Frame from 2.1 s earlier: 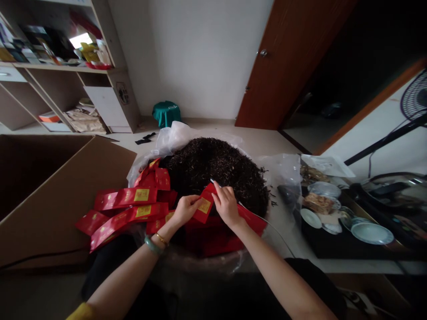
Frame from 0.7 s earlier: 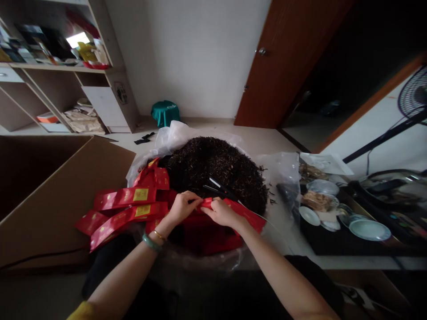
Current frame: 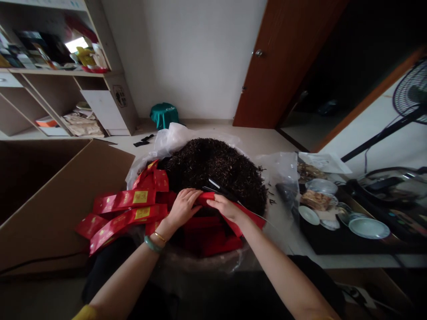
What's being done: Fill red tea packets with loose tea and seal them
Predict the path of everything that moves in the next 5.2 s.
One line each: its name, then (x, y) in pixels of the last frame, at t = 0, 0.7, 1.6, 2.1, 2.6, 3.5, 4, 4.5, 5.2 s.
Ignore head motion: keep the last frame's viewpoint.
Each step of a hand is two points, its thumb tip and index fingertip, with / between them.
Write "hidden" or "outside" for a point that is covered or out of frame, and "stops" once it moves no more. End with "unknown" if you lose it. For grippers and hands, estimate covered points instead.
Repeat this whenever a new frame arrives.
left hand: (202, 206)/(204, 191) (200, 206)/(204, 192) (195, 205)/(199, 192) (193, 201)/(195, 191) (197, 204)/(198, 192) (198, 207)/(199, 197) (195, 204)/(197, 196) (195, 201)/(196, 195) (195, 200)/(195, 193)
right hand: (205, 200)/(199, 198) (213, 184)/(194, 198) (212, 185)/(198, 197) (211, 191)/(210, 193) (202, 202)/(204, 198) (207, 198)/(208, 200) (213, 188)/(208, 191) (208, 221)/(199, 198) (211, 207)/(204, 196)

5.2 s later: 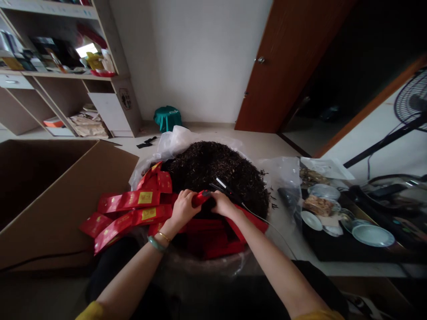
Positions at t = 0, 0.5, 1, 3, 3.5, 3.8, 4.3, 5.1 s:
left hand: (197, 203)/(198, 195) (198, 203)/(197, 194) (200, 204)/(198, 193) (205, 209)/(200, 196) (208, 209)/(203, 204) (208, 206)/(205, 200) (203, 198)/(202, 202) (211, 209)/(210, 206)
right hand: (213, 209)/(206, 199) (210, 197)/(204, 188) (208, 193)/(200, 187) (208, 198)/(207, 201) (204, 202)/(202, 202) (206, 199)/(204, 202) (206, 199)/(207, 197) (205, 195)/(205, 197)

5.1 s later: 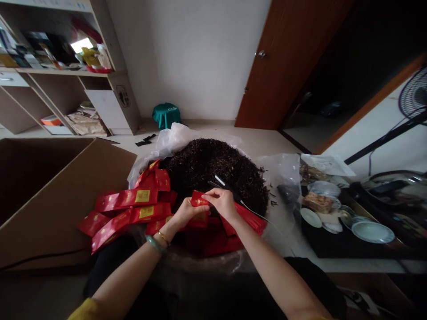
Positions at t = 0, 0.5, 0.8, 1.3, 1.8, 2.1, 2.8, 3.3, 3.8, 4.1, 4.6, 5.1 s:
red tea packet with yellow label: (199, 204) (198, 201) (197, 201) (199, 204) (200, 204) (200, 202) (200, 205) (194, 210) (198, 215) (203, 217) (190, 190) (175, 197)
black handheld heat sealer: (225, 187) (222, 187) (224, 181) (207, 196) (208, 194) (209, 199) (208, 195) (218, 185) stops
left hand: (210, 207)/(208, 204) (207, 204)/(207, 200) (207, 204)/(207, 199) (209, 209)/(207, 206) (210, 209)/(207, 206) (209, 209)/(207, 206) (210, 209)/(207, 207) (202, 196)/(200, 198) (201, 195)/(199, 203) (200, 193)/(198, 204) (195, 194)/(195, 186) (203, 196)/(202, 187)
right hand: (203, 193)/(203, 195) (222, 193)/(224, 182) (223, 187)/(222, 178) (212, 203)/(207, 194) (212, 199)/(207, 193) (213, 205)/(209, 194) (212, 201)/(208, 194) (220, 192)/(218, 181) (199, 196)/(202, 197) (204, 193)/(203, 197) (218, 181)/(214, 179) (224, 208)/(221, 199)

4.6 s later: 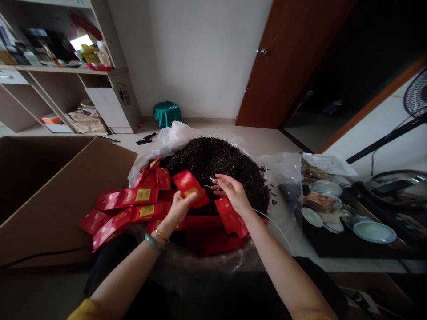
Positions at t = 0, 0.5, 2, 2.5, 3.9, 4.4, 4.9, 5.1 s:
red tea packet with yellow label: (191, 189) (170, 196) stops
red tea packet with yellow label: (227, 215) (228, 216) (200, 199) (204, 197) (201, 202) (199, 205) (193, 196) (192, 194)
left hand: (195, 193)/(196, 185) (204, 195)/(202, 186) (201, 196)/(204, 191) (200, 196)/(204, 192) (200, 207)/(205, 191) (201, 209)/(204, 197) (198, 203)/(194, 190) (197, 201)/(193, 189)
right hand: (218, 180)/(215, 178) (224, 207)/(221, 198) (213, 192)/(213, 198) (207, 199)/(204, 196) (206, 194)/(198, 194) (205, 195)/(199, 206) (214, 200)/(206, 191) (211, 199)/(212, 181)

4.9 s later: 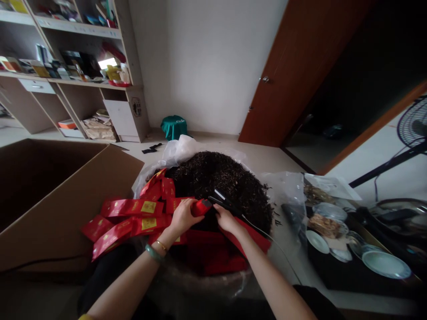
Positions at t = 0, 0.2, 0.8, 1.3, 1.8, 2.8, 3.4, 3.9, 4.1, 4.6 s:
left hand: (201, 216)/(198, 203) (200, 215)/(197, 201) (200, 210)/(194, 199) (201, 213)/(196, 200) (203, 213)/(197, 199) (202, 211)/(196, 198) (203, 212)/(196, 198) (202, 209)/(195, 197) (202, 209)/(194, 195) (201, 208)/(191, 192)
right hand: (217, 214)/(209, 205) (214, 213)/(215, 195) (207, 229)/(199, 212) (214, 202)/(212, 197) (201, 190)/(198, 187) (216, 202)/(214, 198) (205, 191)/(204, 190) (208, 192)/(202, 188) (201, 206)/(197, 195) (215, 198)/(213, 198)

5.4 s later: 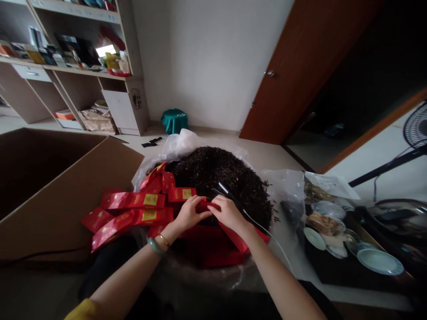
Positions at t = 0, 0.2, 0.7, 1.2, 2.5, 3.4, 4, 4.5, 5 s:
red tea packet with yellow label: (206, 207) (209, 212) (207, 212) (207, 210) (201, 206) (203, 209) (203, 211) (202, 213) (198, 215)
black handheld heat sealer: (228, 194) (228, 194) (228, 194) (228, 194) (228, 190) (214, 203) (213, 202) (213, 201) (225, 198)
left hand: (211, 212)/(207, 199) (208, 206)/(207, 206) (207, 204)/(206, 205) (206, 203)/(203, 204) (210, 211)/(208, 207) (212, 215)/(210, 210) (211, 211)/(209, 208) (208, 205)/(206, 205) (202, 198)/(197, 208)
right hand: (210, 206)/(210, 210) (211, 210)/(213, 212) (209, 211)/(210, 211) (209, 203)/(211, 200) (225, 200)/(224, 188) (217, 211)/(213, 201) (217, 208)/(212, 201) (217, 207)/(214, 198) (227, 203)/(225, 194)

